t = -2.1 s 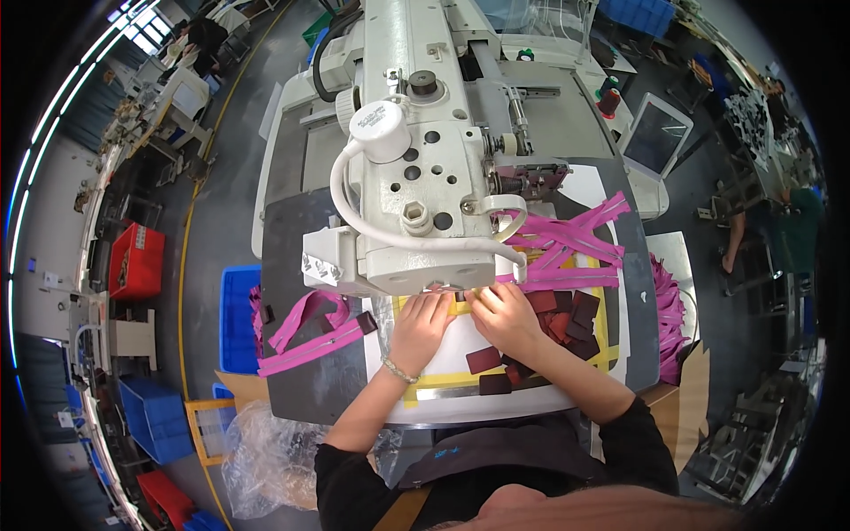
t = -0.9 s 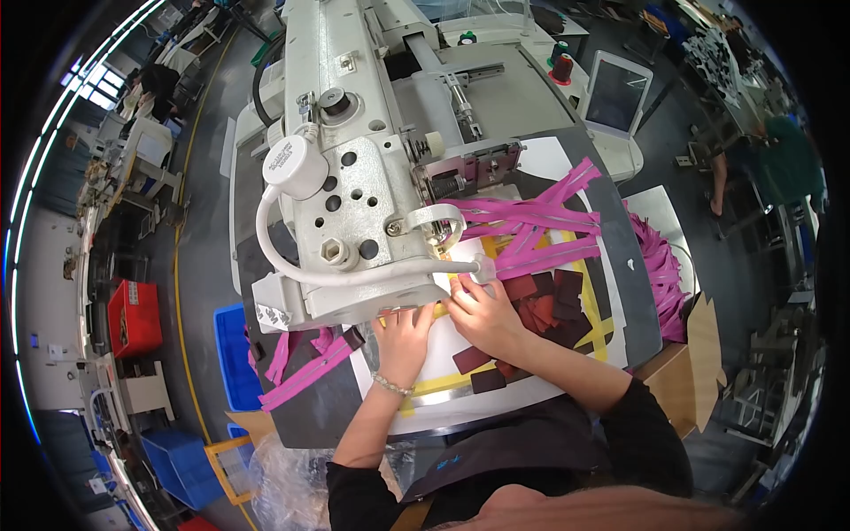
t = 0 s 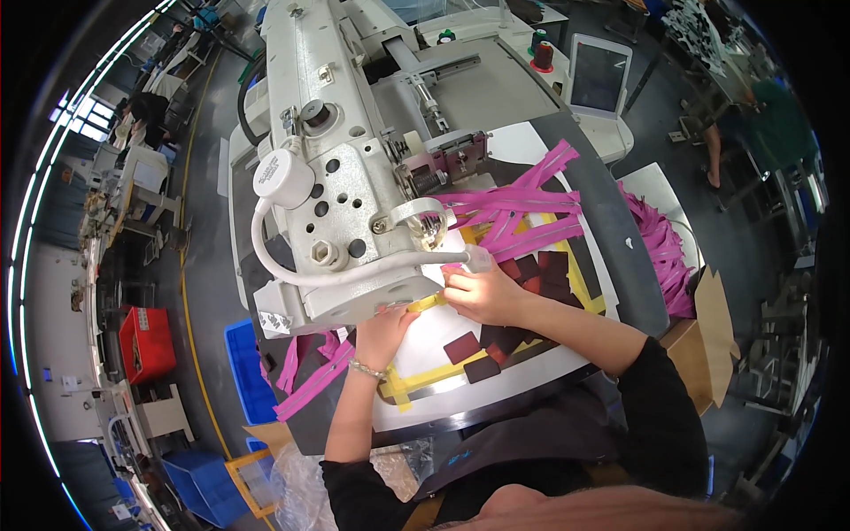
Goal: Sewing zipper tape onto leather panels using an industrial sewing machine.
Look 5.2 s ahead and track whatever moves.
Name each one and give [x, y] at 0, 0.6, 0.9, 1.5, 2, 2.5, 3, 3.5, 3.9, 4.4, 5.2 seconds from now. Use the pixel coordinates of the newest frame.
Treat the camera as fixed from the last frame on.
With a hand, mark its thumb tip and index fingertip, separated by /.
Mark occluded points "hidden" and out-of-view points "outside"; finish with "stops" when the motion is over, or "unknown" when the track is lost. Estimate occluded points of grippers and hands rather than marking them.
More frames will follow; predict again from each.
pink zipper with dark leather end tab: [518, 244] [515, 238] [516, 237] [515, 248] [517, 248] [512, 263] [519, 268] [519, 285] [525, 306] [497, 299] [484, 362]
left hand: [419, 318]/[411, 298] [374, 293]/[404, 272] [413, 304]/[412, 281] [435, 319]/[409, 286] [440, 315]/[409, 291] [413, 302]/[413, 303] [416, 302]/[413, 304] [422, 306]/[418, 298] [447, 312]/[440, 291] [437, 311]/[427, 294] [434, 329]/[426, 332]
right hand: [456, 300]/[451, 297] [456, 297]/[447, 291] [455, 296]/[449, 290] [459, 305]/[452, 289] [446, 254]/[444, 220] [446, 282]/[449, 274] [462, 273]/[471, 269] [473, 298]/[492, 302] [485, 317]/[502, 319] [458, 318]/[469, 324] [456, 348]/[459, 350]

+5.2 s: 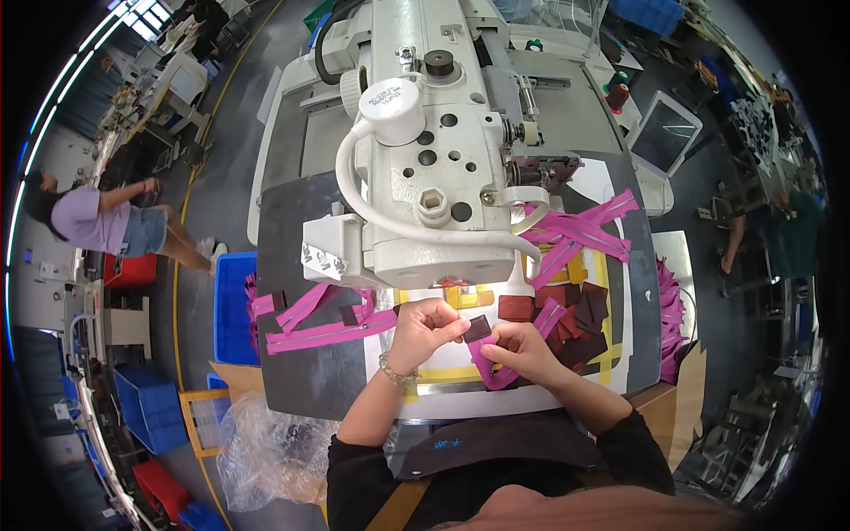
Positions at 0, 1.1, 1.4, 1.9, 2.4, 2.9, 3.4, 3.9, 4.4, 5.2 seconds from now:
pink zipper with dark leather end tab: [505, 372] [505, 374] [506, 373] [509, 373] [509, 371] [508, 371] [509, 370] [509, 367] [494, 359] [493, 353]
left hand: [464, 325]/[456, 327] [472, 323]/[456, 322] [472, 322]/[456, 321] [472, 318]/[457, 318] [469, 314]/[458, 312] [471, 309]/[456, 312] [471, 315]/[458, 312] [469, 311]/[456, 310] [439, 304]/[427, 308] [436, 301]/[423, 307]

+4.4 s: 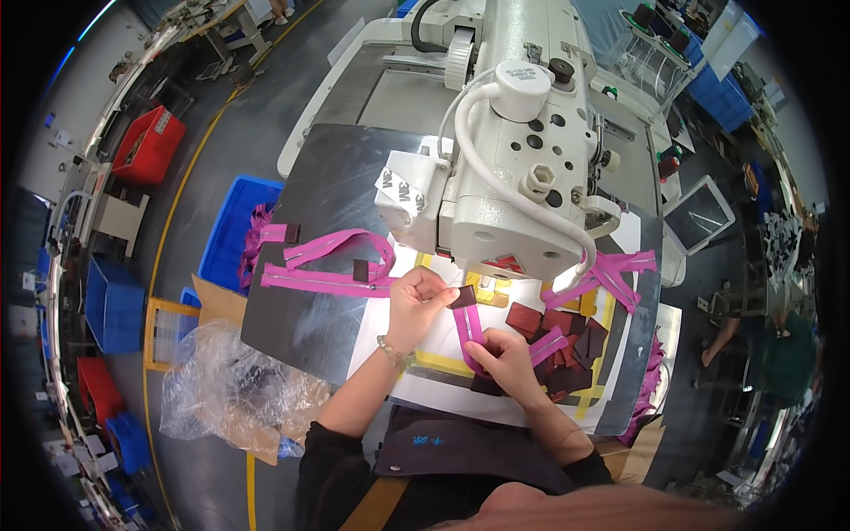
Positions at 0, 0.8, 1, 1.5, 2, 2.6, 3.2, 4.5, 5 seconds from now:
pink zipper with dark leather end tab: [486, 361] [486, 356] [488, 355] [501, 344] [404, 354] [405, 333] stops
dark red leather tab: hidden hidden hidden [489, 354] [489, 354] [513, 342] [513, 323] [502, 328] [505, 326]
left hand: [455, 291]/[443, 290] [452, 287]/[439, 288] [452, 286]/[438, 289] [445, 278]/[432, 279] [410, 272]/[407, 265] [499, 358]/[495, 347] [496, 337]/[513, 330] [506, 331]/[494, 321] [502, 328]/[494, 327]
right hand: [470, 346]/[476, 354] [469, 337]/[477, 350] [471, 342]/[476, 335] [515, 393]/[514, 363] [466, 397]/[459, 375] [522, 343]/[524, 335] [520, 320]/[523, 325] [507, 338]/[508, 335] [507, 334]/[508, 330]

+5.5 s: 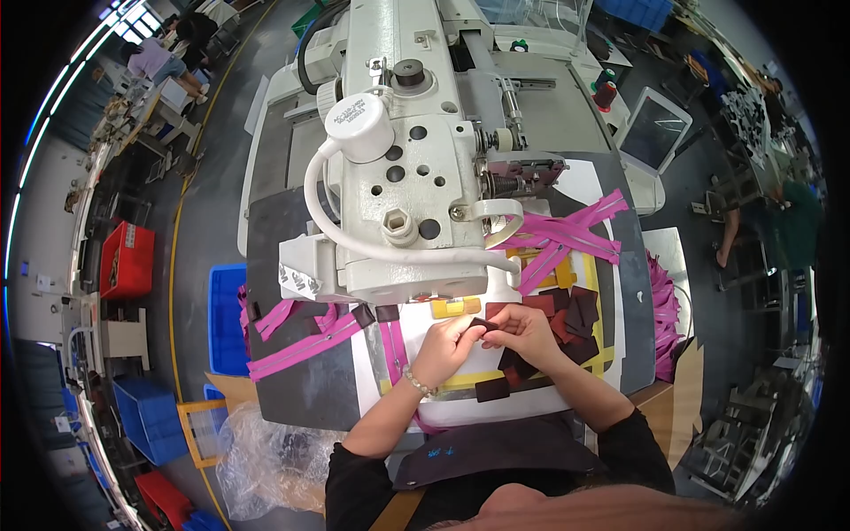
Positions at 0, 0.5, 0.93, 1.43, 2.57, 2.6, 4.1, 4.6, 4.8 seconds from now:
dark red leather tab: [482, 325] [482, 327] [481, 330] [458, 301] [452, 294] [452, 293] hidden hidden hidden
pink zipper tape: hidden hidden hidden [552, 234] [552, 234] [552, 234] [552, 234] [551, 238] [532, 281]
left hand: [480, 329]/[477, 330] [480, 330]/[478, 332] [482, 333]/[470, 340] [450, 311]/[443, 304] [445, 328]/[448, 307] [444, 327]/[448, 307] [420, 324]/[438, 307] stops
right hand: [488, 337]/[488, 328] [487, 336]/[488, 332] [489, 332]/[490, 336] [461, 302]/[469, 308] [460, 298]/[472, 296] [463, 300]/[473, 296] [505, 274]/[504, 260] [517, 245]/[519, 240] [523, 294]/[517, 287]

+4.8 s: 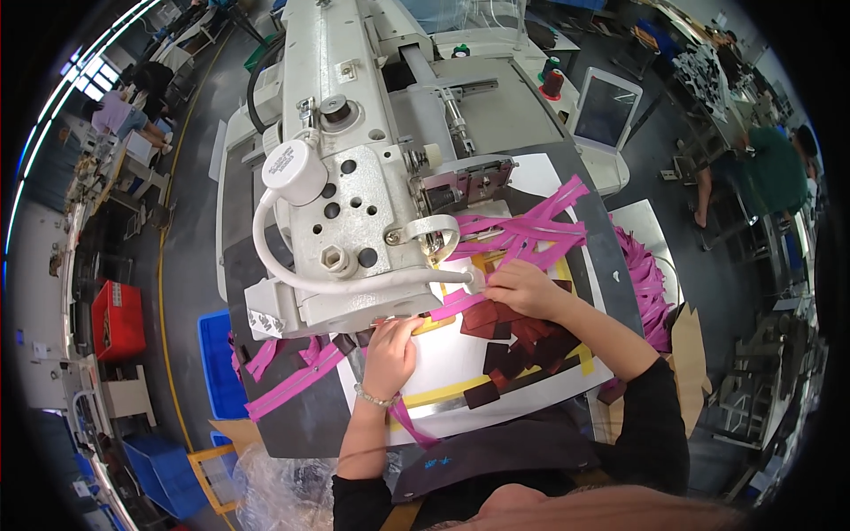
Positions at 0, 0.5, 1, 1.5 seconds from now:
pink zipper tape: [502, 281] [506, 292] [517, 291] [524, 291]
left hand: [406, 338]/[418, 322] [438, 346]/[434, 315] [436, 349]/[432, 318] [444, 357]/[442, 330]
right hand: [496, 296]/[489, 291] [470, 294]/[459, 275] [466, 313]/[449, 303] [490, 306]/[471, 305]

